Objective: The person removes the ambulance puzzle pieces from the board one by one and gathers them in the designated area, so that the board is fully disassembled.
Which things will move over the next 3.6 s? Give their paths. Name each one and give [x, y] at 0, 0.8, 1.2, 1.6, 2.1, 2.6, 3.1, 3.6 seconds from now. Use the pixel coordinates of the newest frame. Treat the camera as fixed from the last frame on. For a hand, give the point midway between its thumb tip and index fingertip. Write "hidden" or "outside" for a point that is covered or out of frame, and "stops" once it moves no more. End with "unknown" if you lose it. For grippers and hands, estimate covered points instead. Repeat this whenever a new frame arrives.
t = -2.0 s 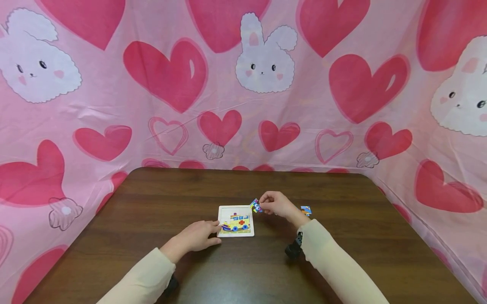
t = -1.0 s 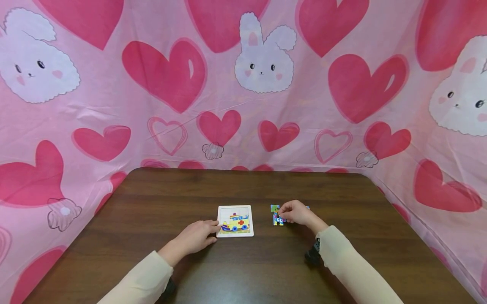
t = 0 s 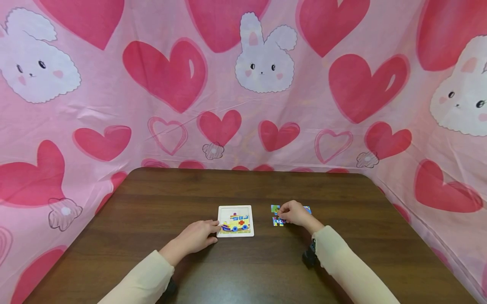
right hand: [280, 219] [261, 210] [248, 211] [239, 215] [234, 220] [233, 223] [234, 220] [235, 216]

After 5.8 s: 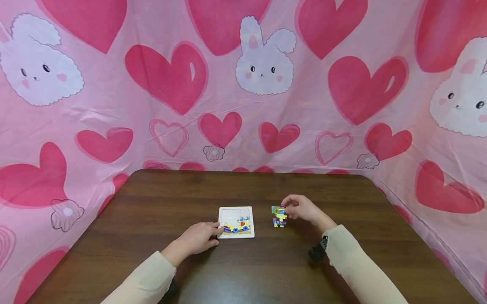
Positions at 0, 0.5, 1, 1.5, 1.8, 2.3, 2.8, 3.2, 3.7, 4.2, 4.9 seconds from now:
yellow puzzle piece with red siren and window: [281, 215] [291, 219] [294, 222] stops
right hand: [284, 210] [294, 216] [296, 219] [296, 220] [296, 220] [289, 211] [272, 208] [259, 211] [245, 219] [241, 225] [241, 226]

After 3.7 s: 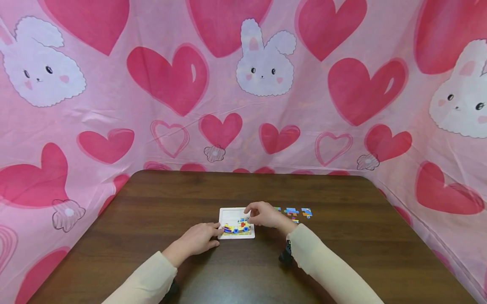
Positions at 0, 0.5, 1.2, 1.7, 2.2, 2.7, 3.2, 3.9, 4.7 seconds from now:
puzzle piece with red cross: [243, 222] [243, 222] [244, 222] [245, 222] [245, 221] [245, 221] [249, 216] [272, 209] [302, 213]
right hand: [246, 220] [242, 226] [241, 227] [242, 225] [245, 227] [245, 225] [250, 219] [276, 209] [305, 212]

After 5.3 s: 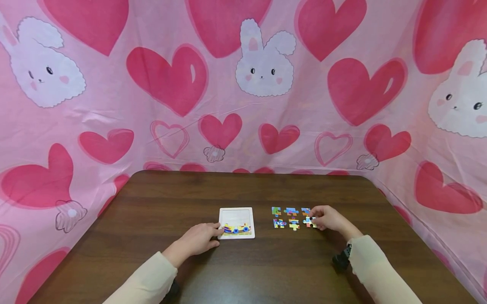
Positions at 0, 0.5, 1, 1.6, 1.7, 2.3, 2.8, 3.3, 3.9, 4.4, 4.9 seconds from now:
right hand: [311, 222] [312, 224] [312, 224] [304, 213] [298, 210] [269, 210] [246, 218] [231, 228] [227, 231] [226, 233] [227, 227]

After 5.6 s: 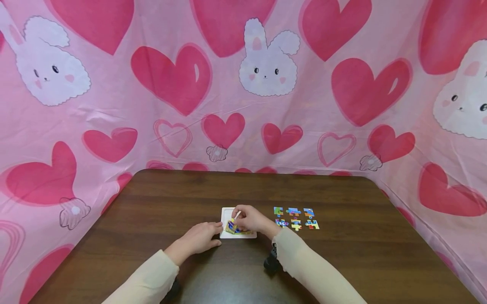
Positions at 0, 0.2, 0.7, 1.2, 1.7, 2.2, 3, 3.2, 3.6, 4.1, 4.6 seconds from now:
yellow corner puzzle piece with blue bumper: [232, 227] [233, 227] [246, 225] [266, 225] [280, 234] [284, 239] stops
right hand: [232, 223] [234, 223] [246, 221] [268, 222] [283, 230] [285, 235] [284, 236] [284, 235] [284, 235] [276, 227] [259, 222]

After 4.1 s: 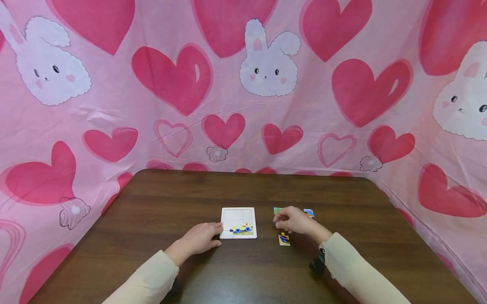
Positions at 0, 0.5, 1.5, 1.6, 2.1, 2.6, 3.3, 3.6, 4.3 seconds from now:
yellow edge puzzle piece with blue wheel: [238, 231] [238, 231] [238, 231] [238, 231] [238, 231] [238, 230] [240, 229] [241, 227] [257, 219]
right hand: [276, 227] [259, 222] [241, 233] [241, 233] [242, 233] [242, 229] [242, 229] [245, 227] [260, 219]

